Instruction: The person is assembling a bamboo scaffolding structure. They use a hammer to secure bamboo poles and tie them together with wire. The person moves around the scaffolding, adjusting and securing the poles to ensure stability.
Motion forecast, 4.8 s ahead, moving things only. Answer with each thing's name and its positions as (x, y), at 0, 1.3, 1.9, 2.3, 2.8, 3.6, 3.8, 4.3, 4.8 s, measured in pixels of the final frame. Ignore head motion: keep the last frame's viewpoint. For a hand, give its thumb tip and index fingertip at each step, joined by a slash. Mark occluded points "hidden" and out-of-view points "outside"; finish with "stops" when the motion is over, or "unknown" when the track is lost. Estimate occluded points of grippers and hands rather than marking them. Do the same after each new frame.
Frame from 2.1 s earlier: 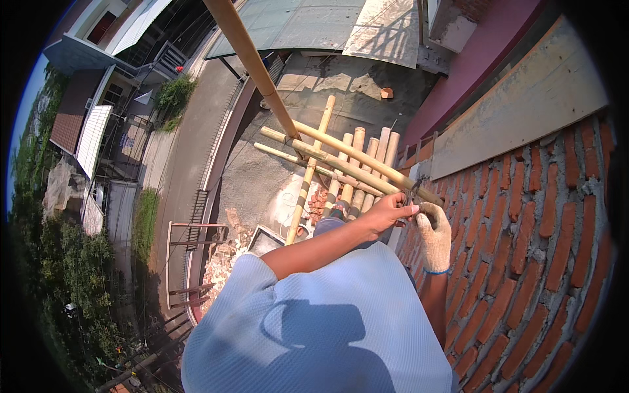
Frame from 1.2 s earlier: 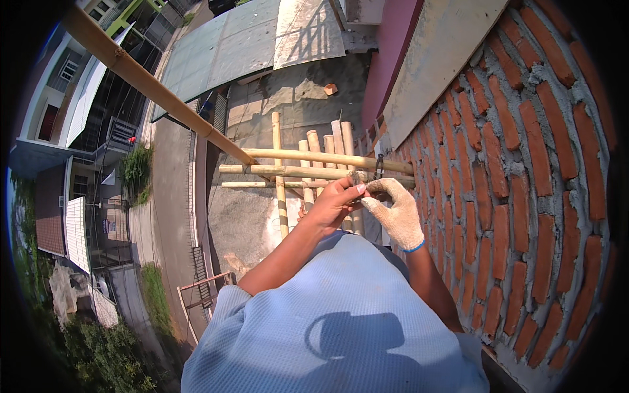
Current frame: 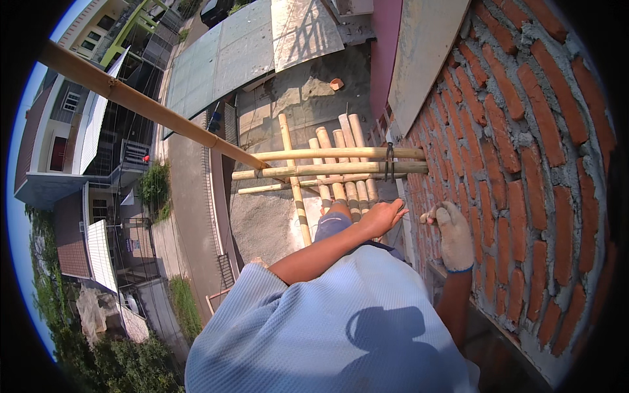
thin tie wire: (419, 213) (385, 379) (382, 366) (375, 361) (417, 357) (424, 363) (433, 357) (422, 342) (433, 321)
left hand: (408, 213)/(397, 209) (428, 343)/(430, 331) (461, 316)/(463, 311) (454, 300)/(461, 295) (440, 340)/(435, 340) (410, 350)/(405, 339) (425, 343)/(426, 339) (419, 309)/(417, 302) (401, 303)/(399, 293)
right hand: (443, 210)/(435, 221) (379, 377)/(374, 374) (380, 373)/(374, 373) (374, 366)/(367, 367) (411, 363)/(407, 363) (432, 376)/(432, 372) (429, 372)/(428, 368) (436, 372)/(433, 367) (462, 343)/(461, 337)

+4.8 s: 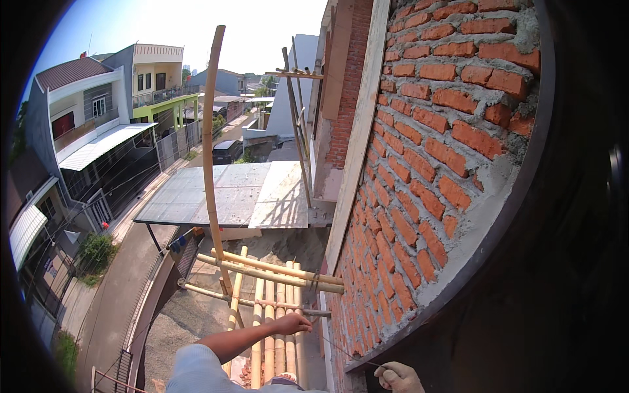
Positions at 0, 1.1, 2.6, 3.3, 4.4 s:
thin tie wire: (346, 352) (363, 361) (341, 326) (365, 364) (361, 381)
left hand: (313, 333)/(312, 332) (317, 347)/(316, 348) (295, 285)/(306, 295) (334, 359)/(327, 355) (329, 367)/(322, 371)
right hand: (384, 369)/(382, 368) (408, 373)/(409, 376) (357, 343)/(354, 345) (393, 367)/(391, 367) (378, 390)/(378, 392)

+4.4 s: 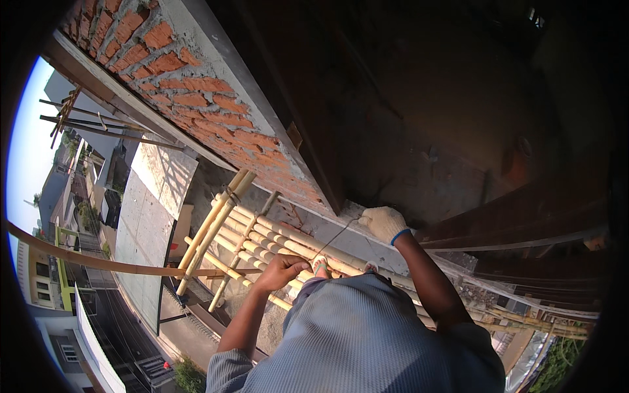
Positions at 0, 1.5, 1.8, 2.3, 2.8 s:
thin tie wire: (336, 237) (314, 270) (321, 240) (341, 237) (326, 239)
left hand: (299, 258)/(302, 264) (275, 268)/(284, 281) (296, 270)/(305, 281) (328, 264)/(329, 261) (302, 252)/(306, 255)
right hand: (359, 228)/(364, 226) (355, 254)/(356, 255) (358, 212)/(363, 211) (360, 217)/(363, 217) (346, 234)/(351, 230)

